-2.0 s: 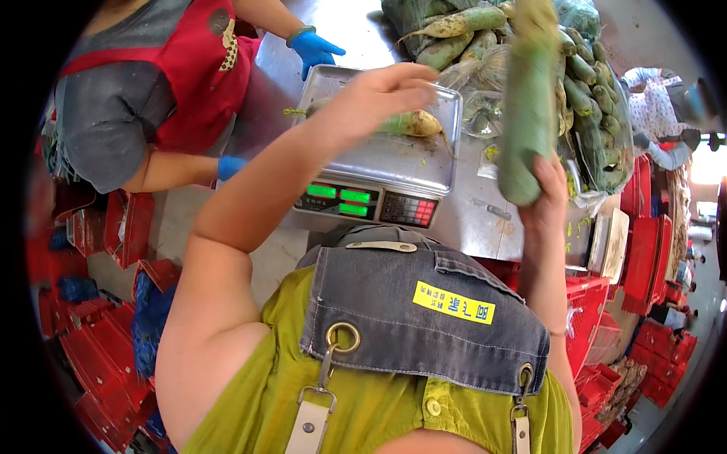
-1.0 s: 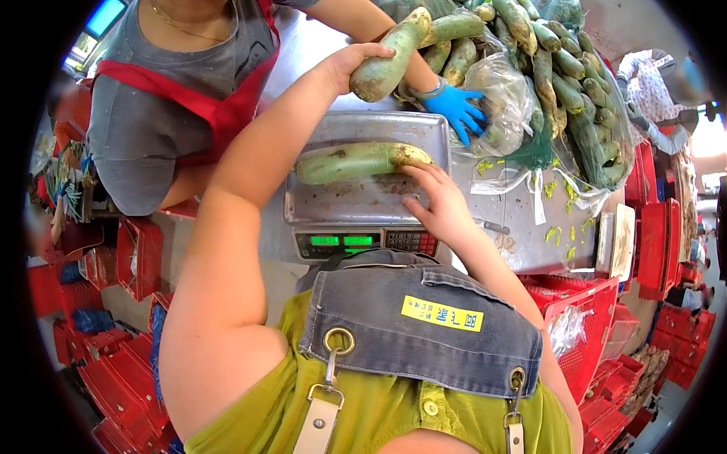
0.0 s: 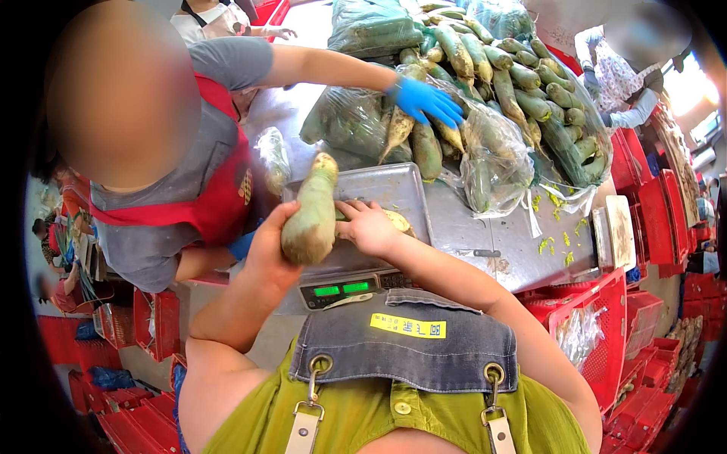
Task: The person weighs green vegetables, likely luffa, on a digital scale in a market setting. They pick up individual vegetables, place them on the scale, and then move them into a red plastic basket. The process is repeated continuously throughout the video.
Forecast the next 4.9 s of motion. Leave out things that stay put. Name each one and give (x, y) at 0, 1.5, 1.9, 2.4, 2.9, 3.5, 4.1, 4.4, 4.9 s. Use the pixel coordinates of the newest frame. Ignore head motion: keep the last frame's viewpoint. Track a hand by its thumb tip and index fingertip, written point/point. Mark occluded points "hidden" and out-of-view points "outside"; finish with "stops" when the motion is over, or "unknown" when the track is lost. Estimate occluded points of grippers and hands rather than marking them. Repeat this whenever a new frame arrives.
green radish: (312, 213) (281, 124) stops
green radish: (361, 218) (330, 214) (337, 226) (351, 220) (268, 150) (300, 143) stops
green radish: (401, 117) (401, 117) (401, 117) (401, 117) (401, 117) (401, 117) (415, 98) (476, 214) (428, 250)
left hand: (292, 199)/(316, 198) (307, 322)/(309, 309) (314, 243)/(304, 206) (326, 246)/(325, 206) (266, 152)/(264, 150) (365, 128)/(355, 120) (398, 126)/(400, 115) (429, 277)/(424, 230) (391, 304)/(391, 256)
right hand: (347, 235)/(329, 222) (350, 215)/(339, 194) (356, 246)/(338, 242) (504, 292)/(509, 277) (476, 305)/(476, 293) (487, 307)/(488, 294) (533, 268)/(535, 255) (537, 187)/(532, 168) (489, 217)/(488, 221)

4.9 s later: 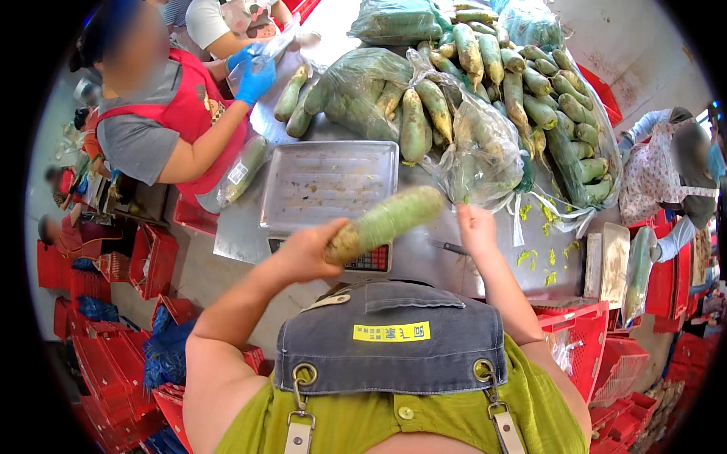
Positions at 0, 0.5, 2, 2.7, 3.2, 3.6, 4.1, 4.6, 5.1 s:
green radish: (384, 224) (341, 182) (527, 197) (539, 204) stops
green radish: (415, 125) (415, 125) (415, 125) (436, 119) (401, 146) (372, 136) (329, 184) (315, 173) (304, 131)
left hand: (336, 267)/(345, 221) (294, 203)/(308, 173) (464, 174)/(458, 157) (433, 115)/(437, 120) (420, 164)/(395, 141) (392, 167)/(361, 132) (313, 203)/(326, 169) (297, 180)/(297, 154) (298, 155)/(289, 134)
right hand: (460, 208)/(460, 214) (472, 248)/(477, 237) (522, 221)/(527, 212) (472, 183)/(463, 178) (448, 199)/(441, 213) (426, 224)/(425, 235) (489, 244)/(502, 223) (478, 226)/(480, 227) (470, 244)/(479, 232)

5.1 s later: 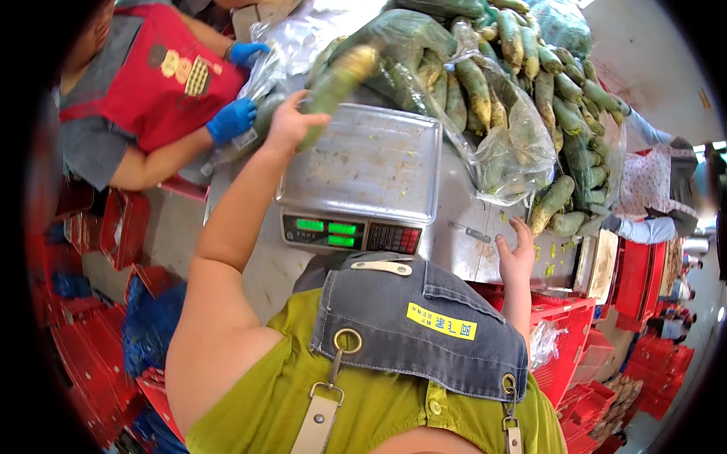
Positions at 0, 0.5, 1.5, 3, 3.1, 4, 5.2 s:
green radish: (335, 89) (309, 61) hidden hidden hidden hidden hidden
green radish: hidden hidden (387, 143) (360, 146) (360, 146) (493, 159) hidden
large clear plastic bag: (511, 153) (511, 153) (511, 153) (511, 153) (511, 153) (511, 153) (513, 120)
left hand: (326, 116)/(313, 90) (338, 49)/(334, 41) (348, 166)/(367, 133) (344, 125)/(341, 90) (343, 123)/(341, 90) (468, 193)/(471, 153) (510, 208)/(497, 205)
right hand: (501, 236)/(509, 225) (497, 258)/(503, 251) (485, 234)/(488, 230) (509, 160)/(522, 139) (508, 161)/(521, 139) (535, 224)/(520, 208) (564, 159)/(567, 162)

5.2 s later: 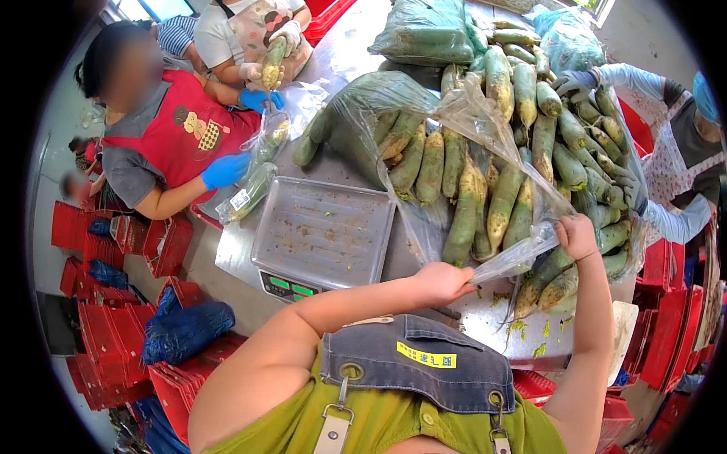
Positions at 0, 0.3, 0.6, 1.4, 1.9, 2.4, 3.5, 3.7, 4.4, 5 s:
green radish: (462, 216) (462, 216) (464, 211) (422, 210) (369, 261) (334, 233) (313, 222) (321, 221) (553, 289) (567, 288)
large clear plastic bag: (483, 187) (479, 202) (494, 202) (494, 202) (494, 202) (494, 202) (486, 190) (497, 194) stops
left hand: (472, 287)/(459, 283) (437, 294)/(428, 289) (460, 222)/(450, 209) (419, 268)/(434, 214) (353, 306)/(371, 260) (309, 250)/(325, 223) (272, 223)/(272, 196) (292, 234)/(294, 203) (471, 256)/(472, 239) (499, 229)/(489, 229)
right hand: (559, 226)/(564, 229) (558, 202)/(563, 205) (527, 236)/(528, 213) (486, 280)/(494, 263) (366, 256)/(411, 204) (431, 258)/(428, 246) (461, 287)/(450, 296) (456, 291)/(450, 295) (548, 287)/(567, 276) (519, 286)/(529, 278)

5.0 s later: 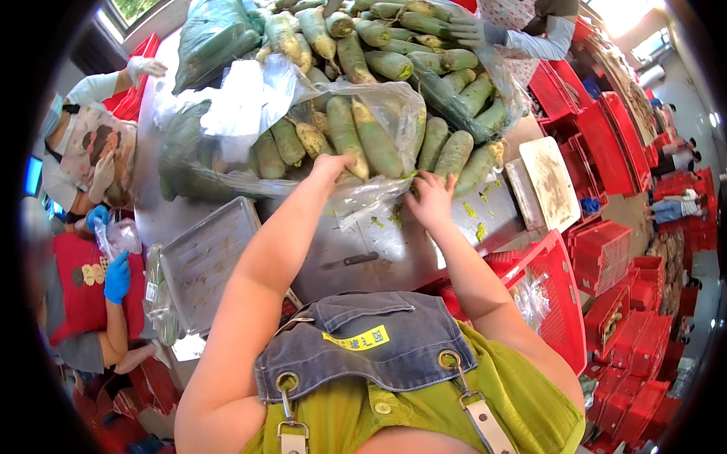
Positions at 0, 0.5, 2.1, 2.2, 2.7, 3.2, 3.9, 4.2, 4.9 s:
green radish: (346, 136) (341, 131) (201, 269) (204, 268) (255, 231) (295, 252) (353, 279) stops
green radish: (378, 141) (378, 141) (357, 173) (345, 186) (343, 201) (323, 212) (217, 279) (209, 274) (216, 262)
large green radish: hidden hidden hidden hidden hidden hidden (289, 174) (325, 135) (318, 149)
left hand: (356, 159)/(349, 165) (356, 137)/(356, 139) (169, 287)/(167, 276) (179, 284)/(172, 271) (255, 264)/(248, 243) (262, 188)/(288, 174) (176, 294)/(169, 290) (159, 334)/(164, 326) (220, 287)/(203, 258)
right hand: (411, 193)/(416, 180) (402, 203)/(403, 180) (391, 190)/(375, 186) (386, 203)/(368, 199) (390, 249)/(363, 213) (354, 281)/(352, 209) (248, 267)/(228, 252) (338, 153)/(348, 144) (341, 162)/(342, 164)

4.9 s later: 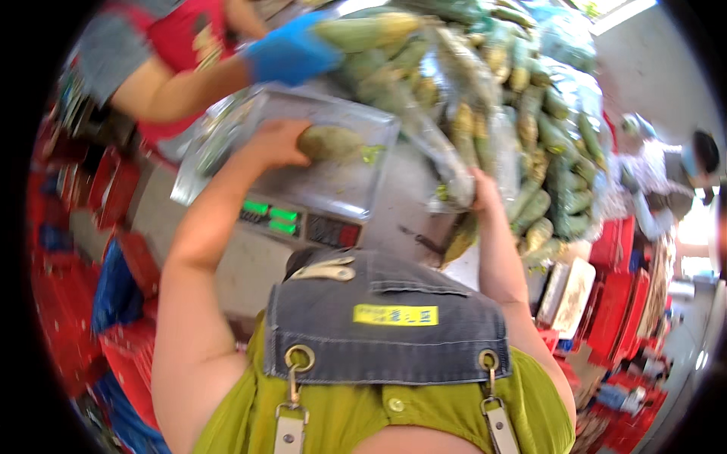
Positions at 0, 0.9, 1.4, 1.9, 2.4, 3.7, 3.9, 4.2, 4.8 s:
large green radish: (463, 142) (457, 145) (362, 108) (452, 149) (460, 167) (467, 225) stops
green radish: hidden hidden (281, 167) (281, 167) (281, 167) (325, 146) (322, 148) (301, 145) (319, 139)
green radish: hidden hidden hidden hidden hidden (480, 147) (478, 146) (480, 146) (502, 185)
left hand: (306, 165)/(312, 129) (453, 124)/(458, 119) (364, 89)/(341, 73) (466, 181)/(441, 124) (427, 184)/(429, 127) (297, 155)/(314, 124) (298, 157)/(308, 123) (264, 100)/(267, 89) (289, 154)/(302, 113)
right hand: (468, 165)/(463, 166) (456, 221)/(503, 191) (437, 172)/(443, 141) (508, 199)/(510, 183) (447, 216)/(451, 177) (475, 177)/(483, 165) (472, 176)/(491, 169) (477, 171)/(494, 172) (525, 208)/(510, 203)

